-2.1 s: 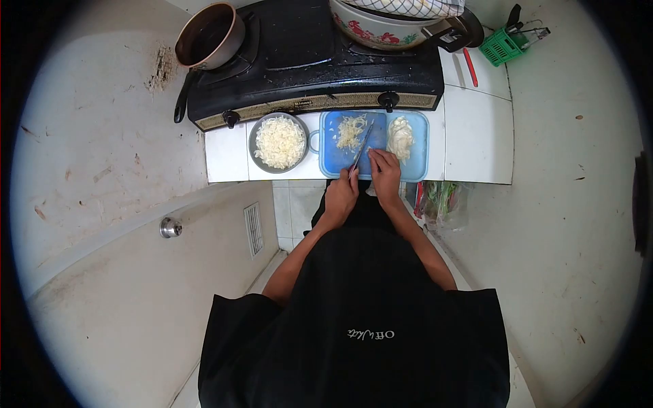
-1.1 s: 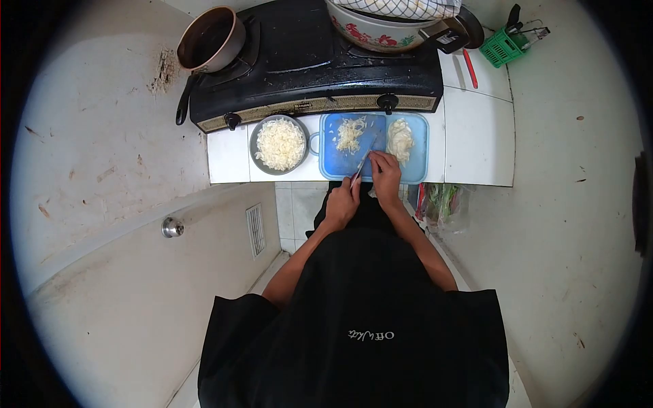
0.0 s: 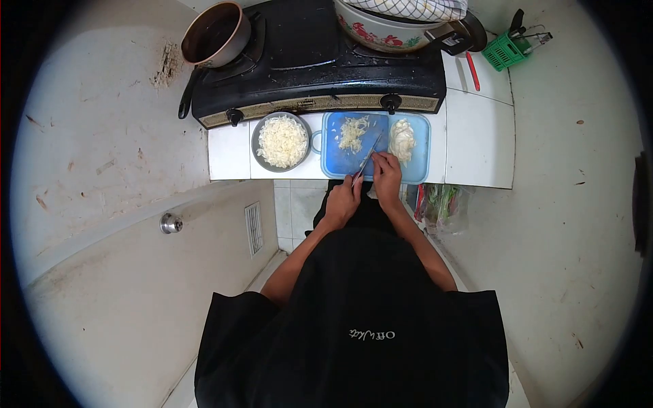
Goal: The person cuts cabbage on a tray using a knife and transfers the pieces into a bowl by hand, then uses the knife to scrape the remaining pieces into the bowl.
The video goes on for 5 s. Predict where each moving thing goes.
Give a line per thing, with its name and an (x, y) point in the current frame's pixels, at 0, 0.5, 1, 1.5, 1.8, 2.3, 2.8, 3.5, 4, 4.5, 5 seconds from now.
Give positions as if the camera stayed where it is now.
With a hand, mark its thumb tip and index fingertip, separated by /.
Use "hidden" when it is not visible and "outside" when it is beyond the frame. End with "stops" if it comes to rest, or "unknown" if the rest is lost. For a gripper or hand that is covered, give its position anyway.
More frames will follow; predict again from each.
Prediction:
left hand: (359, 179)/(352, 183) (362, 175)/(353, 179) (360, 180)/(353, 183) (359, 173)/(350, 177) (361, 179)/(353, 183) (361, 175)/(351, 177) (361, 180)/(353, 184) (360, 179)/(351, 184) (362, 181)/(353, 185) (352, 168)/(344, 172) (358, 175)/(351, 178)

